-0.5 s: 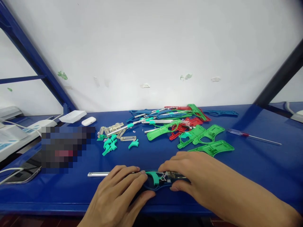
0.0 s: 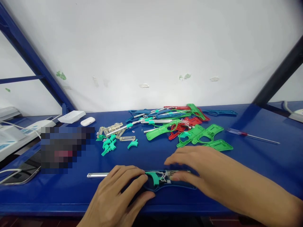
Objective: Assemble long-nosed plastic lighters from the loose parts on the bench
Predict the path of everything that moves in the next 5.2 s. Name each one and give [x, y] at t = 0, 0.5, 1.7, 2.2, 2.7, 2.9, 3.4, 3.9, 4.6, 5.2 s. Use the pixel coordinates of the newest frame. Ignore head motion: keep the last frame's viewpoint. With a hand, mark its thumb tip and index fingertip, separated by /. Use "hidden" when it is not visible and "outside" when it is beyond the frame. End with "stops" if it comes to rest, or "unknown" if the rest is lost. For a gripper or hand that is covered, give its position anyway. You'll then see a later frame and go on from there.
left hand: [149, 188]/[149, 179] [155, 205]/[155, 174] [152, 189]/[162, 171] [141, 194]/[166, 173] [154, 184]/[163, 165] [139, 160]/[141, 147] [102, 137]/[107, 138] [99, 132]/[103, 130] unknown
right hand: [170, 175]/[164, 166] [176, 174]/[175, 178] [186, 175]/[175, 180] [207, 190]/[170, 170] [183, 187]/[173, 163] [182, 183]/[173, 162] [184, 179]/[173, 161] [188, 173]/[177, 160] [219, 121]/[215, 121] [207, 111]/[208, 106]

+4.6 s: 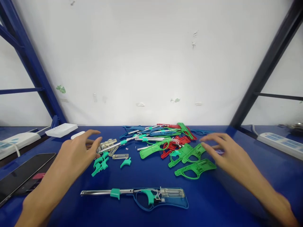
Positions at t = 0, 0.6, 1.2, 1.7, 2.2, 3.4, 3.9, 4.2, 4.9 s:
right hand: [204, 143]/[201, 142] [194, 131]/[196, 127] [200, 133]/[189, 127] [191, 133]/[193, 136] [189, 132]/[191, 132] [187, 135]/[188, 131] [187, 136]/[188, 132] [187, 136]/[188, 134] [186, 137]/[188, 138]

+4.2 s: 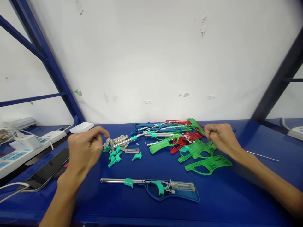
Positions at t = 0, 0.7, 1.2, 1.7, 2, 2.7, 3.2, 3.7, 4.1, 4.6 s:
blue plastic handle cover: [173, 129] [173, 129] [173, 129] [169, 127] [168, 127] [172, 136] [172, 139] [172, 142] [175, 142] [178, 154]
left hand: [97, 139]/[107, 137] [114, 144]/[117, 144] [114, 143]/[118, 144] [116, 142]/[120, 144] [111, 139]/[116, 142] [156, 163]/[155, 141] [155, 160]/[161, 139] [163, 169]/[165, 156] [169, 169]/[166, 159] [144, 141]/[148, 133]
right hand: [197, 131]/[199, 129] [196, 132]/[199, 133] [195, 131]/[197, 131] [156, 129]/[154, 124] [152, 127]/[151, 122] [188, 126]/[183, 127] [190, 130]/[185, 134] [182, 137]/[181, 135] [181, 137]/[178, 127] [181, 142]/[169, 138]

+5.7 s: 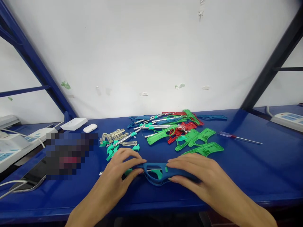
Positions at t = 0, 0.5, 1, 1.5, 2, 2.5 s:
blue lighter body with long metal nozzle: [151, 174] [152, 175] [151, 176] [152, 176] [153, 177] [153, 180]
blue plastic handle cover: [163, 170] [164, 173] [164, 174] [164, 174] [164, 176] [163, 180]
left hand: [141, 167]/[147, 164] [141, 171]/[148, 166] [141, 173]/[148, 166] [139, 172]/[150, 168] [149, 177]/[147, 171] [151, 181]/[151, 176]
right hand: [171, 182]/[164, 168] [170, 183]/[163, 171] [169, 183]/[164, 171] [171, 180]/[164, 171] [171, 182]/[165, 176] [174, 182]/[167, 172]

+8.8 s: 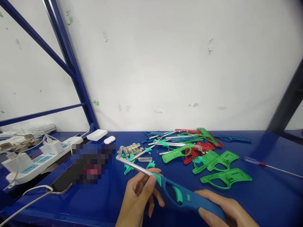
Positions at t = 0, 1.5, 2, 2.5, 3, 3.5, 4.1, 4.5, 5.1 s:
blue lighter body with long metal nozzle: [171, 190] hidden [169, 196] [162, 193] [159, 194] [168, 199] [172, 209] [171, 208] [166, 202]
blue plastic handle cover: [187, 199] hidden [184, 201] [175, 194] [173, 194] [183, 202] [187, 214] [185, 215] hidden

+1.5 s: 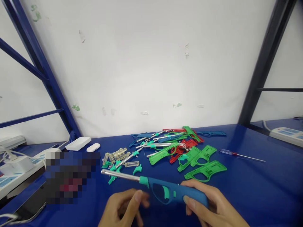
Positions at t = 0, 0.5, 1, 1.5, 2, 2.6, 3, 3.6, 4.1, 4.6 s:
blue lighter body with long metal nozzle: hidden [155, 201] [148, 199] [145, 200] [153, 205] [159, 214] [157, 214] [152, 207] [150, 207] [150, 210]
blue plastic handle cover: hidden [169, 203] [161, 197] [159, 197] [168, 205] [172, 216] [170, 217] hidden hidden hidden

